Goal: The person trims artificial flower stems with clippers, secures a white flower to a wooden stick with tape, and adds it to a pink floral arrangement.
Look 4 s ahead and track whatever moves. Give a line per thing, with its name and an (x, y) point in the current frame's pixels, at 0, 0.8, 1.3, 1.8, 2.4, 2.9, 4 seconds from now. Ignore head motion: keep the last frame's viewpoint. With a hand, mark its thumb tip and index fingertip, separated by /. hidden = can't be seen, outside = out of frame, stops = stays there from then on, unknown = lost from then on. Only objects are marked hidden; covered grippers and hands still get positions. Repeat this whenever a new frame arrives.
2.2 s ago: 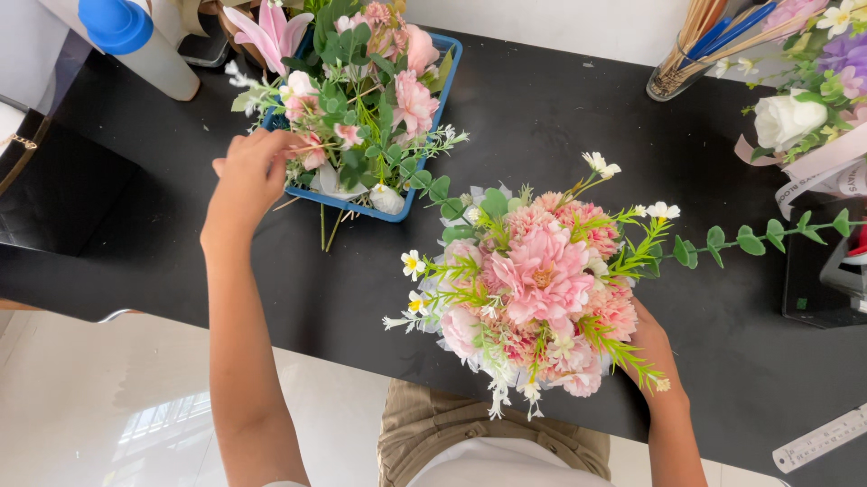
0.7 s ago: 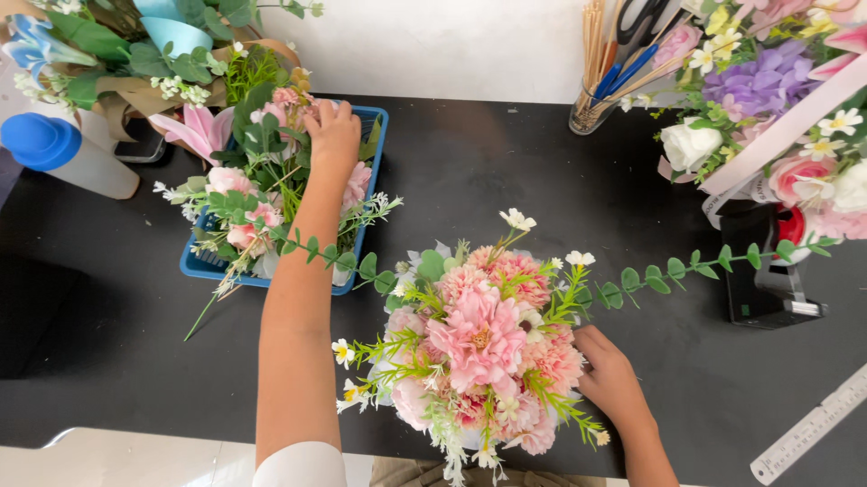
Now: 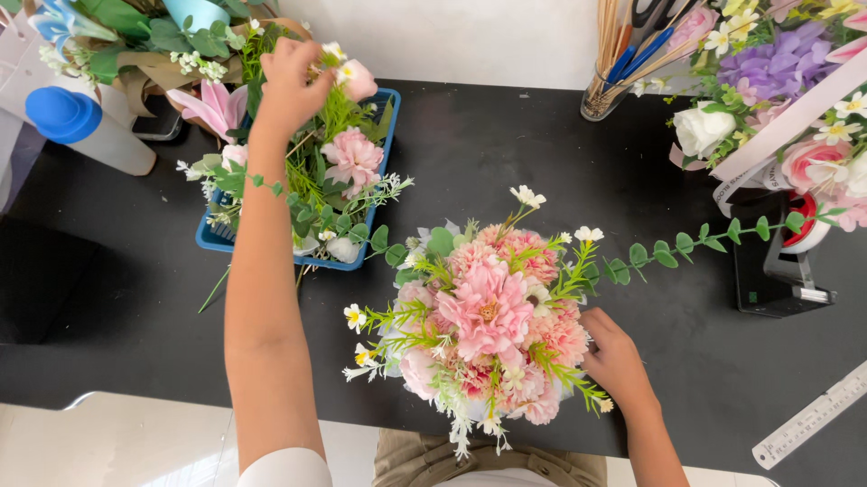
green sprig with small white daisies: (333, 111) (266, 97) (277, 123) stops
small pink flower sprig with brownish leaves: (308, 82) (308, 82) (308, 82) (332, 85) (268, 17) (249, 53) (367, 115)
left hand: (332, 74)/(325, 74) (249, 48)/(255, 31) (280, 70)/(274, 50) (312, 92)/(322, 83) (269, 15)/(273, 1) (247, 63)/(254, 53) (248, 72)/(258, 55)
right hand: (597, 356)/(578, 336) (591, 351)/(577, 336) (577, 345)/(577, 341) (577, 339)/(574, 336) (590, 348)/(583, 340) (580, 348)/(576, 341) (568, 340)/(570, 329)

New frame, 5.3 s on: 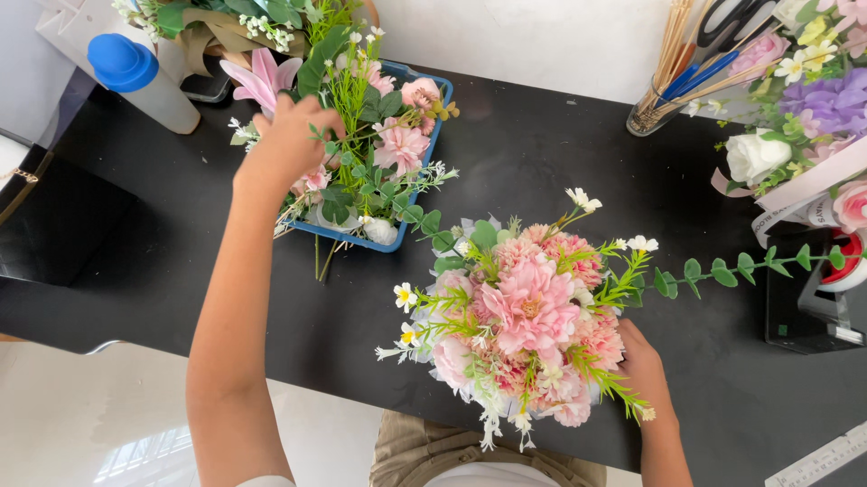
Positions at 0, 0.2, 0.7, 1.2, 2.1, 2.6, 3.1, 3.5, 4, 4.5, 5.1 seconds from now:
green sprig with small white daisies: (349, 92) (349, 92) (349, 92) (349, 92) (349, 92) (349, 92) (352, 114) (321, 94) (341, 62) (325, 144) (310, 90)
floppy white fabric lily: (333, 218) (333, 218) (333, 218) (333, 218) (333, 218) (333, 218) (352, 203) (369, 173) (402, 102) (373, 125) (321, 38)
left hand: (303, 138)/(334, 130) (327, 156)/(345, 147) (297, 150)/(319, 131) (291, 135)/(317, 114) (344, 163)/(367, 143) (338, 171)/(359, 150) (325, 157)/(349, 120) (326, 112)/(336, 79) (325, 104)/(309, 120) (286, 149)/(303, 145) (279, 134)/(284, 122)

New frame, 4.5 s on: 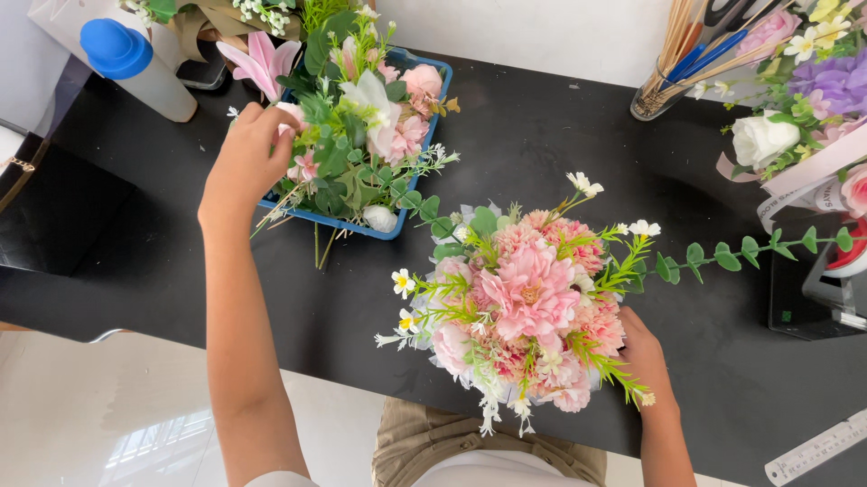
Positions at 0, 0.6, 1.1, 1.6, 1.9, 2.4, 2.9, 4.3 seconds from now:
white rose: (379, 218) (379, 218) (379, 218) (379, 218) (379, 218) (384, 208) (345, 168) (664, 294)
green sprig with small white daisies: (322, 129) (306, 73) (336, 110) stops
floppy white fabric lily: (371, 108) (316, 18) (358, 64) stops
left hand: (283, 134)/(300, 130) (275, 119)/(280, 106) (353, 166)/(366, 151) (359, 186)/(371, 184) (387, 209)/(376, 208) (384, 198)/(363, 200) (325, 147)/(347, 156) (649, 218)/(640, 255)
right hand: (589, 343)/(598, 335) (591, 342)/(593, 326) (589, 344)/(595, 328) (592, 342)/(596, 330) (589, 342)/(591, 321) (593, 341)/(595, 327) (583, 339)/(602, 339) (642, 272)/(642, 272)

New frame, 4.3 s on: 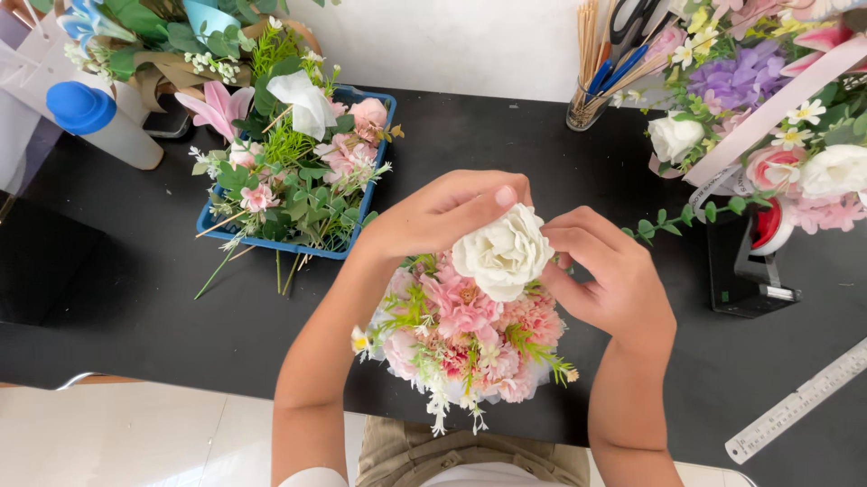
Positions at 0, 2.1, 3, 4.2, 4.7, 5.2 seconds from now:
white rose: (503, 252) (501, 164) (490, 160) (452, 137) (442, 136) (431, 142)
left hand: (504, 196)/(516, 232) (489, 246)/(498, 215) (474, 249)/(489, 215) (464, 240)/(470, 217) (457, 234)/(471, 213) (452, 238)/(463, 222)

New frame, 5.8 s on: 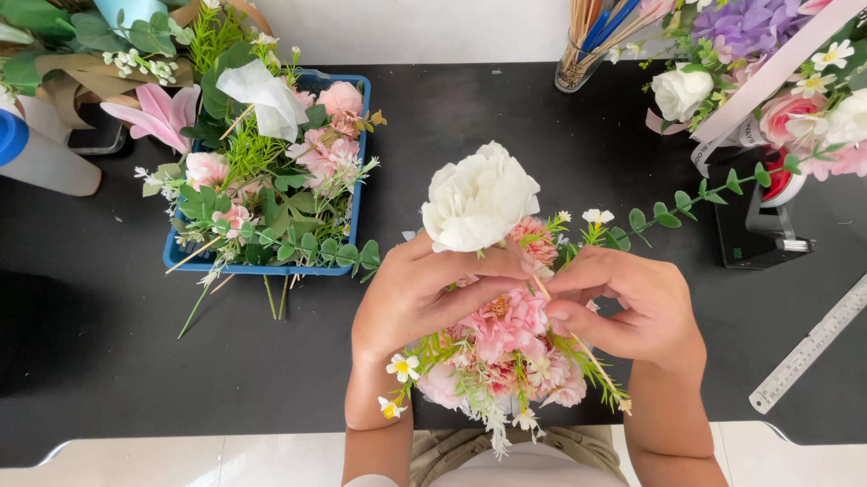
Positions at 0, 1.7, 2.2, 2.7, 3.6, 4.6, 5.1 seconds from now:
white rose: (480, 199) (461, 211) (415, 206) (439, 247) (503, 198) (524, 199) (534, 193)
wooden stick: (576, 338) (587, 336) (641, 359) (617, 359) (573, 358) (575, 360) (585, 372)
left hand: (513, 286)/(521, 270) (506, 314)/(504, 308) (476, 306)/(468, 299) (494, 333)/(498, 336) (531, 288)/(538, 276) (541, 290)/(547, 276) (556, 302)/(580, 291)
right hand: (554, 313)/(552, 287) (696, 480)/(674, 462) (689, 464)/(700, 428) (785, 472)/(727, 435) (556, 325)/(552, 306) (550, 308)/(545, 315) (557, 316)/(544, 336)

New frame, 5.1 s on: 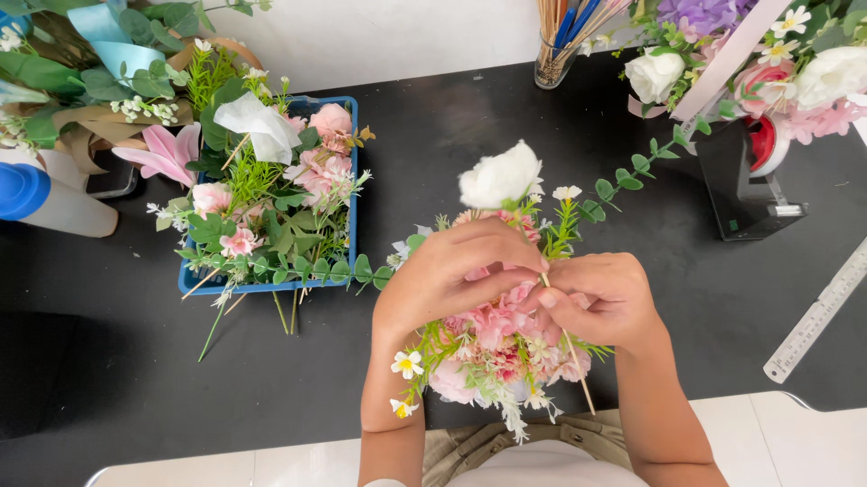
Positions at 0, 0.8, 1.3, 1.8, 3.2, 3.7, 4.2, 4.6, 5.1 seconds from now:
white rose: (500, 177) (488, 197) (462, 202) (450, 213) stops
wooden stick: (568, 341) (574, 358) (593, 381) (581, 362) (577, 359) (576, 358) (573, 355) stops
left hand: (533, 278)/(552, 263) (533, 279)/(550, 279) (514, 284)/(526, 282) (502, 289)/(519, 288) (504, 287)/(519, 288) (505, 289)/(520, 289) (503, 287)/(517, 284) stops
right hand: (538, 292)/(529, 313) (530, 302)/(535, 330) (589, 305)/(567, 303) (848, 227)/(827, 228) (819, 208)/(806, 213) (798, 185)/(845, 223) (792, 205)/(833, 235) (791, 223)/(828, 252) (789, 226)/(819, 255)

